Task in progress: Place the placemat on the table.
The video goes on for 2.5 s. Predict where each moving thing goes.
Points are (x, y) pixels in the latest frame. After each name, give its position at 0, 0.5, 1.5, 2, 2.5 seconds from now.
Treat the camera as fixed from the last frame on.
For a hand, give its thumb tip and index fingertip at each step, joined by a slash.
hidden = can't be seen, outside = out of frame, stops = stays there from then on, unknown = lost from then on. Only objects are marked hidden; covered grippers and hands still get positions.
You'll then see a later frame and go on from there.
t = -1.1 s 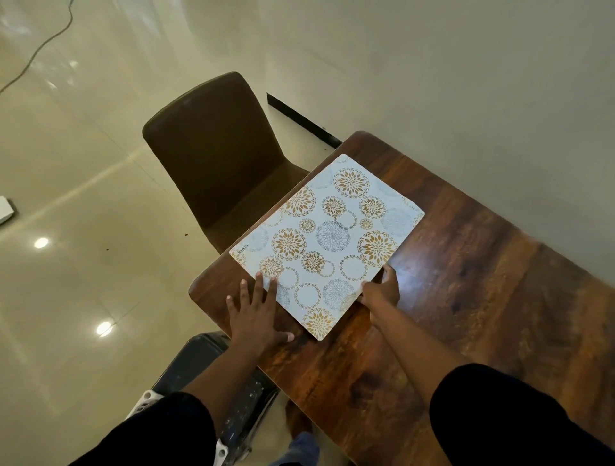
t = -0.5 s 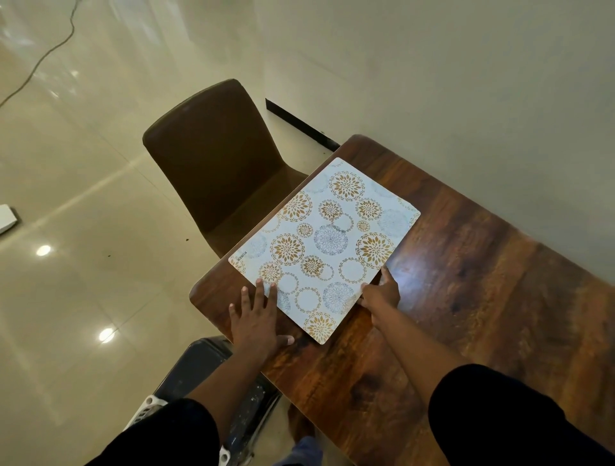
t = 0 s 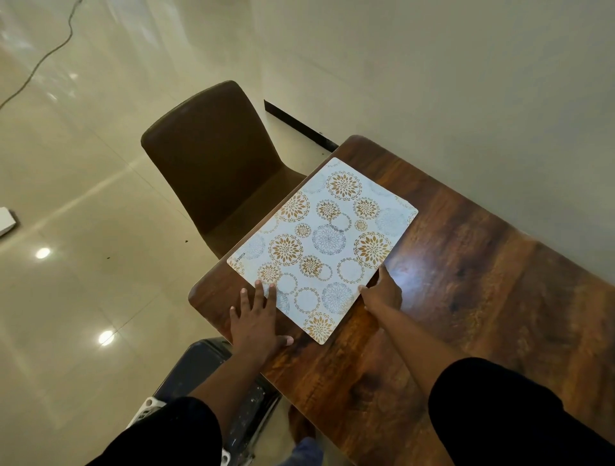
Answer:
right hand: (358, 287)/(383, 265) (352, 289)/(373, 259) (347, 301)/(371, 262) (347, 301)/(371, 263) (363, 288)/(377, 268)

